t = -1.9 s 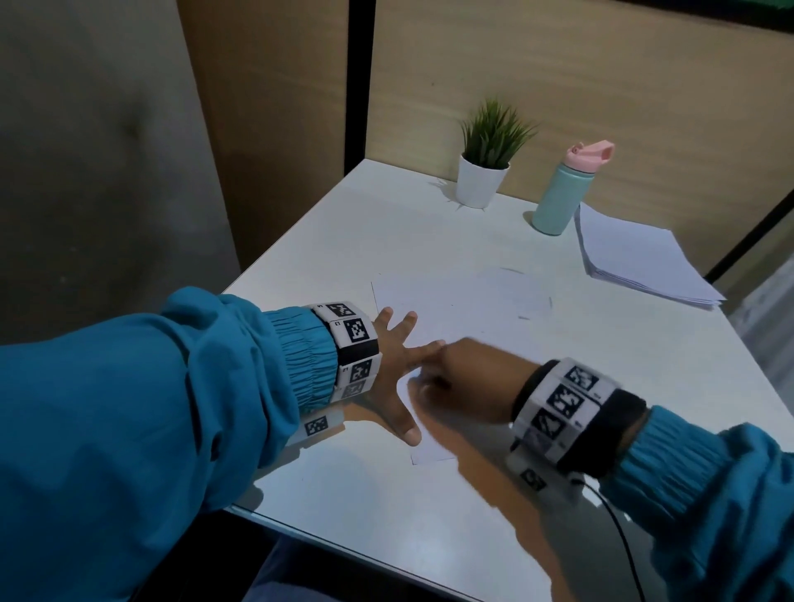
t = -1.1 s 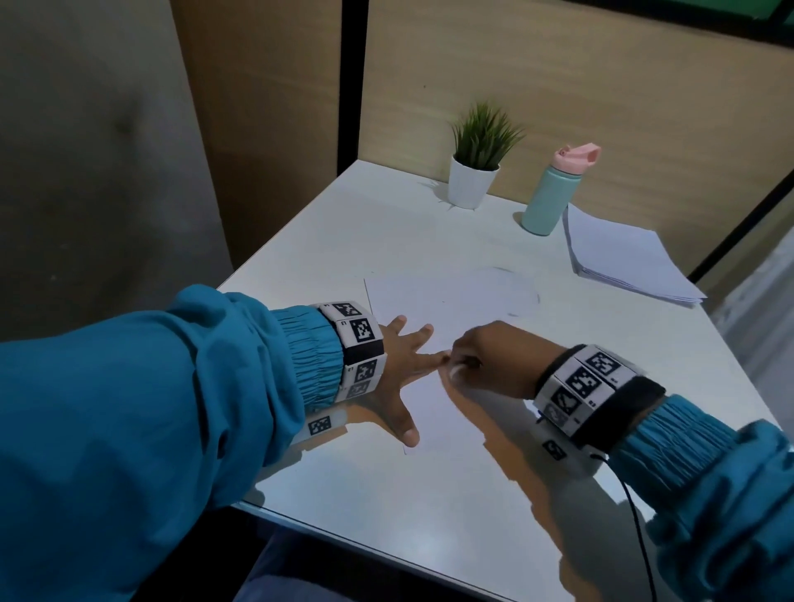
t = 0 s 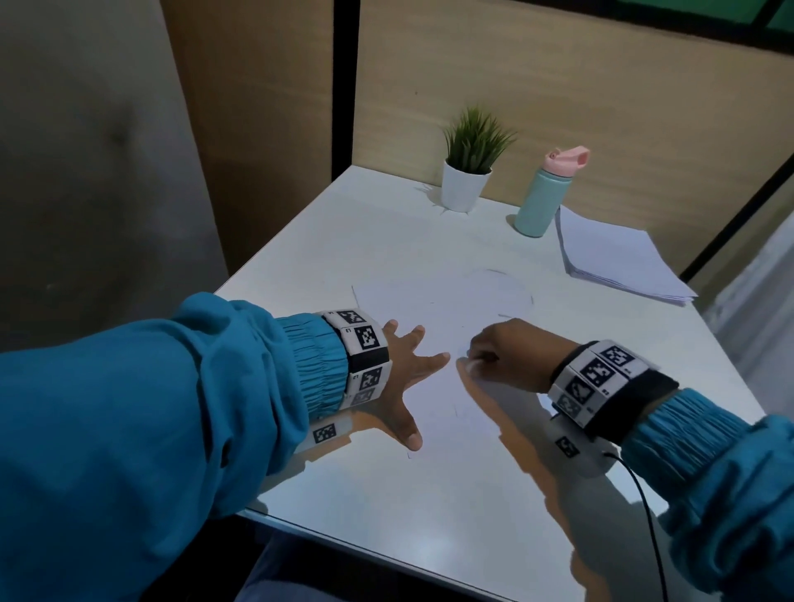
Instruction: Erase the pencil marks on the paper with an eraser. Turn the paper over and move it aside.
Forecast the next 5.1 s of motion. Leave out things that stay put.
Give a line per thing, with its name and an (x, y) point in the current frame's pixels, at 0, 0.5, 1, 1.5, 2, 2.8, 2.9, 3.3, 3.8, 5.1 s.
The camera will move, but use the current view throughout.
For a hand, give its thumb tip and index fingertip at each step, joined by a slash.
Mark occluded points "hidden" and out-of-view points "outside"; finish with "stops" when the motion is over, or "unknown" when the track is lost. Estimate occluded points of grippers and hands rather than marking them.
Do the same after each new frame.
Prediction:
white paper sheet: (443, 344) (423, 350) (424, 350) (425, 350) (425, 351) (434, 362) (427, 369) (415, 375) (409, 363) (434, 334)
small white eraser: (468, 360) (468, 379) (463, 394) (447, 400) (467, 385) (536, 364) hidden hidden hidden hidden
left hand: (426, 447)/(446, 347) (437, 452)/(469, 356) (434, 453)/(462, 357) (433, 452)/(462, 358) (435, 451)/(461, 357) (468, 457)/(449, 381) (467, 434)/(437, 374) (349, 336)/(310, 317) (327, 318)/(324, 313) (350, 320)/(336, 328)
right hand: (473, 363)/(492, 374) (469, 379)/(482, 390) (467, 394)/(493, 414) (454, 399)/(470, 417) (471, 385)/(489, 404) (540, 361)/(550, 375) (574, 361)/(579, 374) (550, 354)/(565, 360) (498, 374)/(516, 323) (530, 313)/(543, 280)

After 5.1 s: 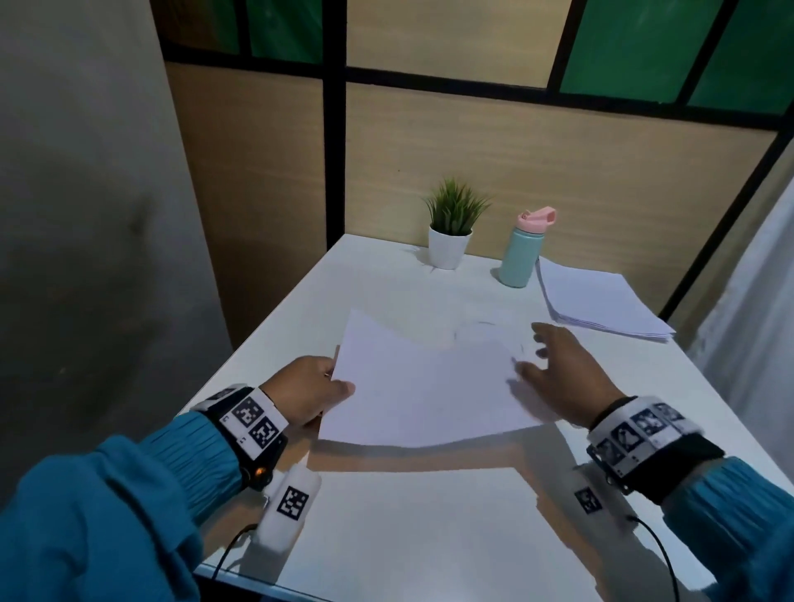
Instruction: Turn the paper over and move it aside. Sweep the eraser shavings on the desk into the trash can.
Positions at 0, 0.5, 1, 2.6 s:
white paper sheet: (432, 390) (452, 357) hidden (467, 316)
left hand: (353, 382)/(340, 391) (340, 404)/(333, 373) unknown
right hand: (519, 363)/(527, 331) (466, 386)/(475, 391) unknown

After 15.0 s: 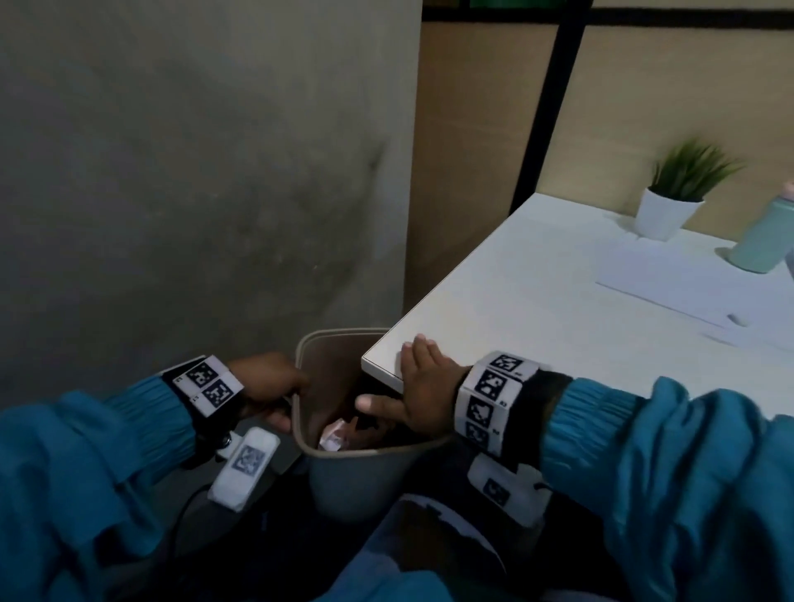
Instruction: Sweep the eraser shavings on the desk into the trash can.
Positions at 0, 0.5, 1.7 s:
beige plastic trash can: (366, 416) (354, 426) (358, 422)
right hand: (356, 398)/(413, 341) (322, 440)/(399, 372) (412, 363)/(463, 325)

